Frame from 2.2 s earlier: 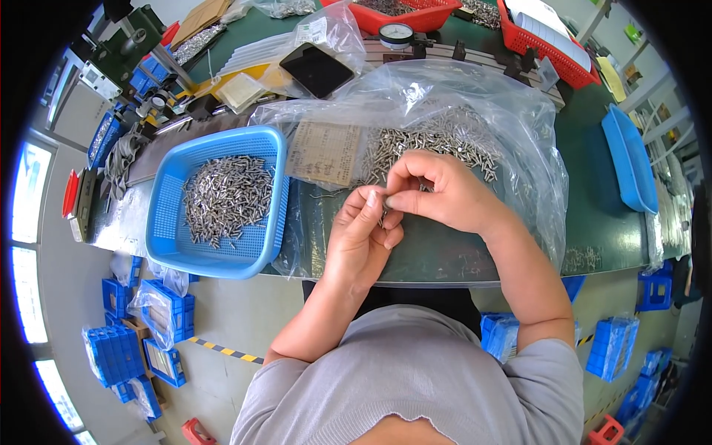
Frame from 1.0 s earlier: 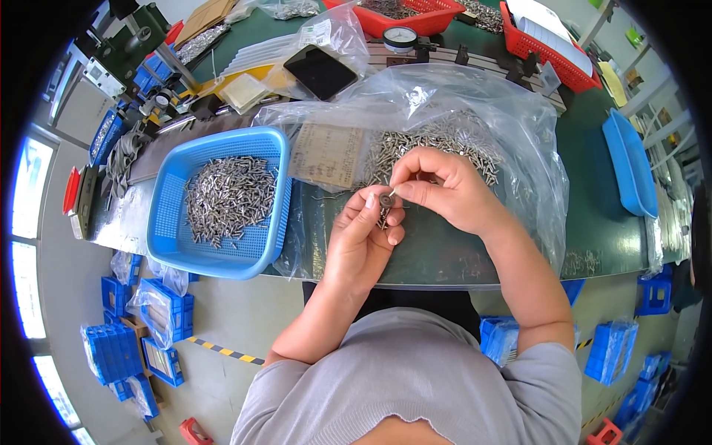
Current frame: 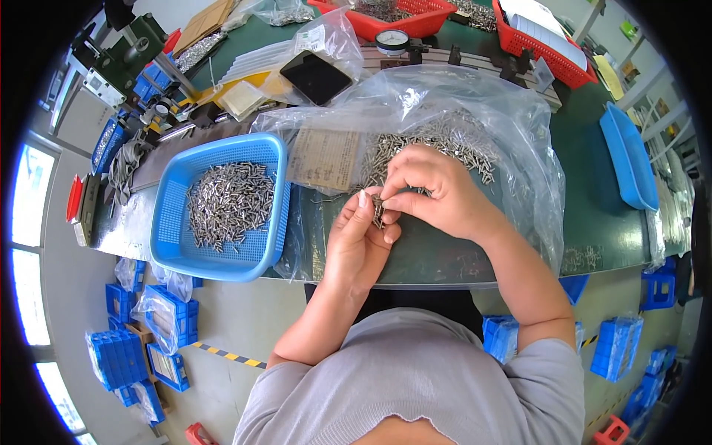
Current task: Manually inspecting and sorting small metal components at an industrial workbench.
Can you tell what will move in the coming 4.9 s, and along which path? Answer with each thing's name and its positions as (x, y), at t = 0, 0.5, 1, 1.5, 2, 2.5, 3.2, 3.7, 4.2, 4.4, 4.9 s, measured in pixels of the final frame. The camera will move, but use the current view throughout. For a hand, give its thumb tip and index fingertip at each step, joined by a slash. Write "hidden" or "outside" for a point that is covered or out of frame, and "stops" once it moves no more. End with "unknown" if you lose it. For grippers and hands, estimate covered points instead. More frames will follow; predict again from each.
small round metal ring gauge: (376, 201) (358, 200) (374, 200) (380, 202) (379, 203) (380, 207) (380, 198) (383, 201) (387, 203) (386, 208) (380, 200)
handful of small metal pins: (378, 219) (360, 215) (371, 217) (379, 220) (378, 220) (381, 221) (377, 218) (379, 221) (383, 222) (382, 226) (378, 219)
small metal pin: hidden hidden hidden hidden hidden hidden hidden (402, 192) (389, 198) (384, 203) hidden
left hand: (359, 193)/(381, 190) (335, 197)/(360, 187) (355, 199)/(376, 186) (365, 198)/(378, 196) (363, 198)/(378, 196) (365, 198)/(385, 200) (364, 197)/(380, 191) (367, 199)/(382, 195) (375, 201)/(386, 196) (374, 201)/(387, 199) (362, 192)/(383, 195)
right hand: (396, 198)/(397, 190) (391, 194)/(383, 183) (413, 185)/(416, 175) (393, 189)/(396, 182) (388, 195)/(395, 187) (386, 203)/(382, 194) (433, 193)/(429, 182) (412, 186)/(418, 187) (401, 199)/(407, 197) (394, 203)/(398, 193) (418, 186)/(418, 178)

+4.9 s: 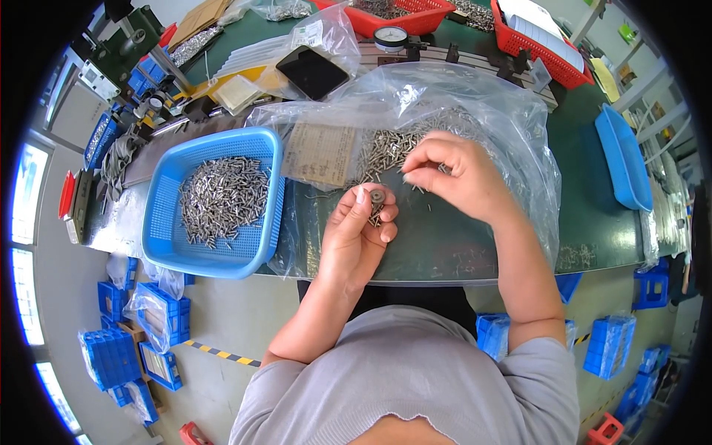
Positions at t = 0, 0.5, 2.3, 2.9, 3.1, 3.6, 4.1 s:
small metal pin: hidden hidden hidden (379, 191) (374, 196) (379, 195) (389, 174)
left hand: (359, 188)/(380, 192) (361, 190)/(380, 191) (357, 190)/(373, 184) (363, 189)/(380, 186) (357, 190)/(375, 187) (364, 185)/(385, 190) (352, 174)/(374, 175)
right hand: (415, 183)/(415, 175) (416, 189)/(419, 181) (419, 183)/(424, 176) (389, 190)/(392, 186) (389, 196)/(388, 190) (393, 201)/(388, 187) (399, 179)/(402, 173)

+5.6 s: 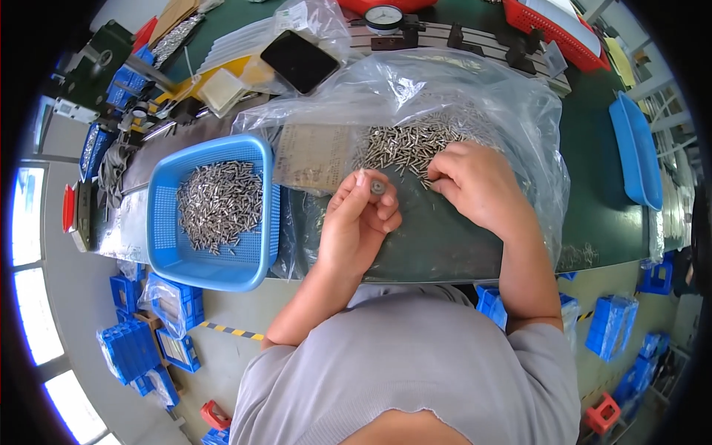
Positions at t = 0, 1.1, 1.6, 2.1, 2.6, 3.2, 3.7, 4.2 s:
small round metal ring gauge: (377, 188) (376, 192) (387, 200) (389, 204) (383, 197) (381, 190) (375, 189) (386, 195)
small metal pin: hidden hidden (401, 188) (389, 198) (387, 199) hidden hidden hidden
left hand: (359, 174)/(380, 178) (356, 179)/(374, 183) (368, 189)/(382, 191) (372, 191)/(384, 198) (368, 186)/(386, 189) (362, 182)/(384, 180) (358, 181)/(376, 181) (371, 188)/(385, 187)
right hand: (442, 183)/(442, 174) (418, 187)/(419, 179) (408, 186)/(411, 181) (398, 204)/(399, 192) (402, 201)/(406, 188) (423, 176)/(423, 164) (410, 187)/(410, 180) (406, 184)/(403, 182)

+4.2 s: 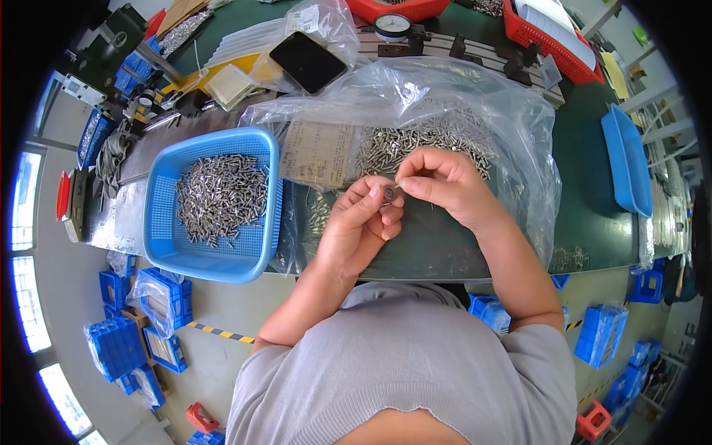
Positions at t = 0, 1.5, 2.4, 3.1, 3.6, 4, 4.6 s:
small round metal ring gauge: (388, 194) (376, 186) (385, 192) (381, 186) (382, 189) (388, 194) (384, 196)
small metal pin: hidden (394, 173) (388, 188) hidden hidden hidden hidden
small metal pin: hidden hidden hidden hidden (397, 174) (389, 187) (384, 191)
left hand: (374, 186)/(388, 186) (358, 180)/(375, 182) (372, 185)/(383, 187) (362, 179)/(382, 182) (368, 183)/(380, 185) (374, 186)/(385, 187) (374, 187)/(383, 191)
right hand: (408, 183)/(405, 182) (405, 177)/(403, 168) (393, 191)/(399, 187) (408, 165)/(409, 155) (405, 165)/(405, 165) (397, 186)/(399, 185) (386, 192)/(395, 190)

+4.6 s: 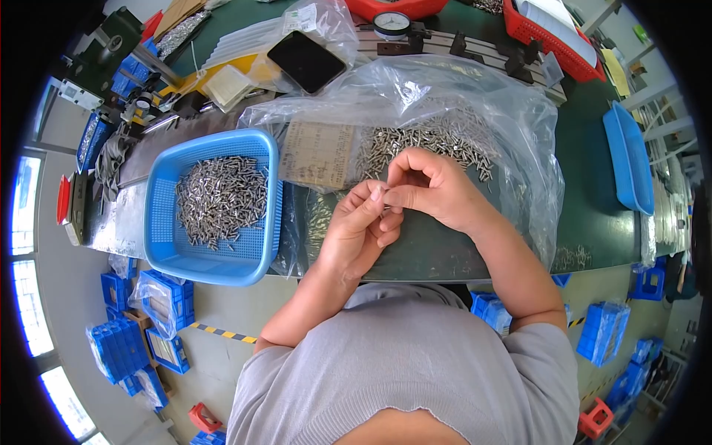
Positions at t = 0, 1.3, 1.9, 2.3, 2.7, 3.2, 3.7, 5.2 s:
small round metal ring gauge: (386, 198) hidden (387, 190) (385, 195) (384, 193) (378, 187) stops
right hand: (388, 194)/(396, 191) (409, 180)/(407, 173) (399, 182)/(399, 183) (395, 193)/(396, 187) (399, 195)/(397, 183) (412, 174)/(409, 164) (408, 175)/(414, 169) (411, 184)/(409, 174)

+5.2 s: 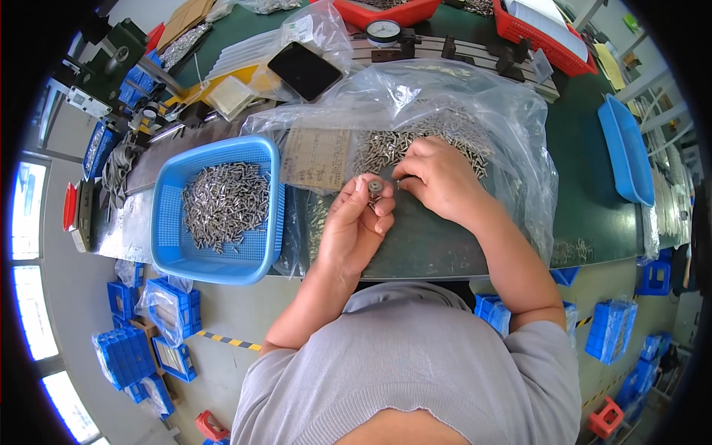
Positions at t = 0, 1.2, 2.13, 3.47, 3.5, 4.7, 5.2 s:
small round metal ring gauge: (375, 185) (381, 193) (377, 185) (385, 195) stops
left hand: (357, 180)/(377, 179) (366, 186)/(380, 189) (361, 182)/(377, 183) (372, 187)/(386, 190) (372, 187)/(386, 190) (367, 184)/(383, 182) (372, 188)/(385, 186)
right hand: (407, 185)/(404, 175) (388, 191)/(399, 188) (416, 185)/(414, 175) (399, 197)/(400, 183) (399, 197)/(400, 183) (400, 193)/(408, 183) (399, 201)/(409, 189)

